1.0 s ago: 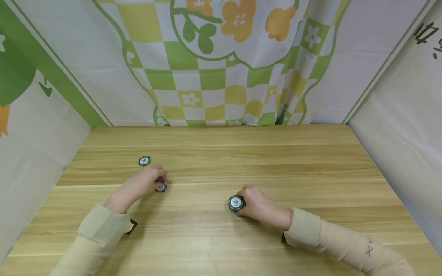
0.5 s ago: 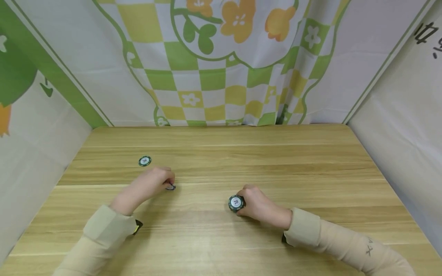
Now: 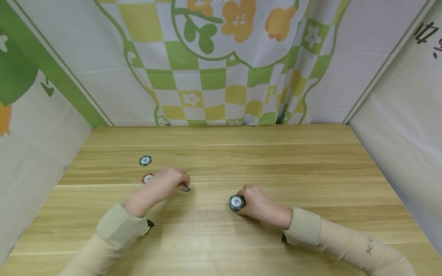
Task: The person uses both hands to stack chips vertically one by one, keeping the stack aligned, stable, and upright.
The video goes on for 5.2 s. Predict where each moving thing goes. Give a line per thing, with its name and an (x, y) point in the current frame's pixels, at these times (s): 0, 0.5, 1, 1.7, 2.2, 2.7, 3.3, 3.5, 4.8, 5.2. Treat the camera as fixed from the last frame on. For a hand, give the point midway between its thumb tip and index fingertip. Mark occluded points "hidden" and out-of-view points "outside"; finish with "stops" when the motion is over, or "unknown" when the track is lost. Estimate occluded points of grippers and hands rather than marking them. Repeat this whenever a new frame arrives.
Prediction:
blue poker chip: (185, 189) (198, 192) (207, 195) (218, 198) (225, 198) (230, 198) (233, 199) (234, 200) stops
left hand: (182, 186) (195, 190) (205, 192) (215, 193) (219, 192) (222, 194) (225, 199) (225, 201) (226, 202) (215, 196)

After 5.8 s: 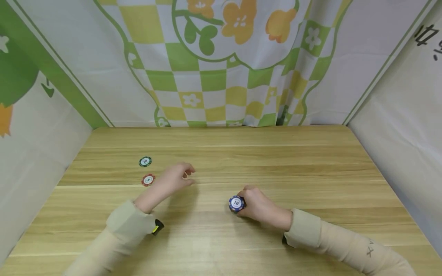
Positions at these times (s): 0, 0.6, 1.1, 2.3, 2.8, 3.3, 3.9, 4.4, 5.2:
green poker chip: (145, 162) (145, 162) (145, 162) (149, 161) (150, 161) (154, 164) (164, 166) (179, 169) (192, 179)
left hand: (190, 176) (166, 158) (152, 153) (144, 161) (146, 161) (151, 161) (162, 163) (176, 167) (191, 176)

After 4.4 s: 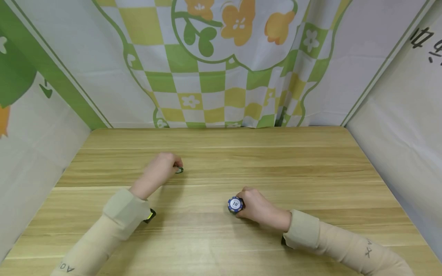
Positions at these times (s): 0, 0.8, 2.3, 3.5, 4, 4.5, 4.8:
green poker chip: (178, 170) (192, 180) (216, 194) (229, 199) (233, 203) stops
left hand: (175, 168) (190, 177) (210, 188) (221, 192) (225, 195) stops

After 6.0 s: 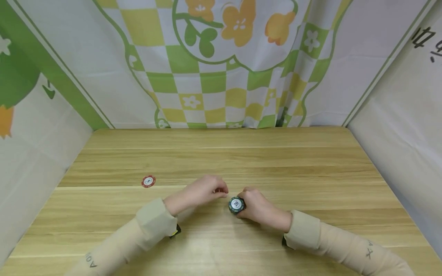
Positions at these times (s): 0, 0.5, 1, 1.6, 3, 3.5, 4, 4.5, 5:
red poker chip: (148, 181) (148, 181) hidden hidden (152, 182) (156, 184) (173, 188) (186, 192) (198, 195)
left hand: (220, 194) (198, 188) (180, 180) (161, 177) (151, 182) (154, 182) (171, 186) (183, 191) (196, 195)

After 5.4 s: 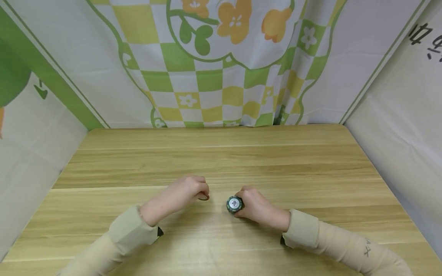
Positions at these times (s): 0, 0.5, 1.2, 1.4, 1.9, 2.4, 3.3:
red poker chip: (203, 197) (213, 198) (224, 200) (226, 199) (231, 201) (232, 202) (234, 203)
left hand: (202, 196) (211, 195) (219, 194) (220, 194) (224, 195) (226, 197) (228, 198)

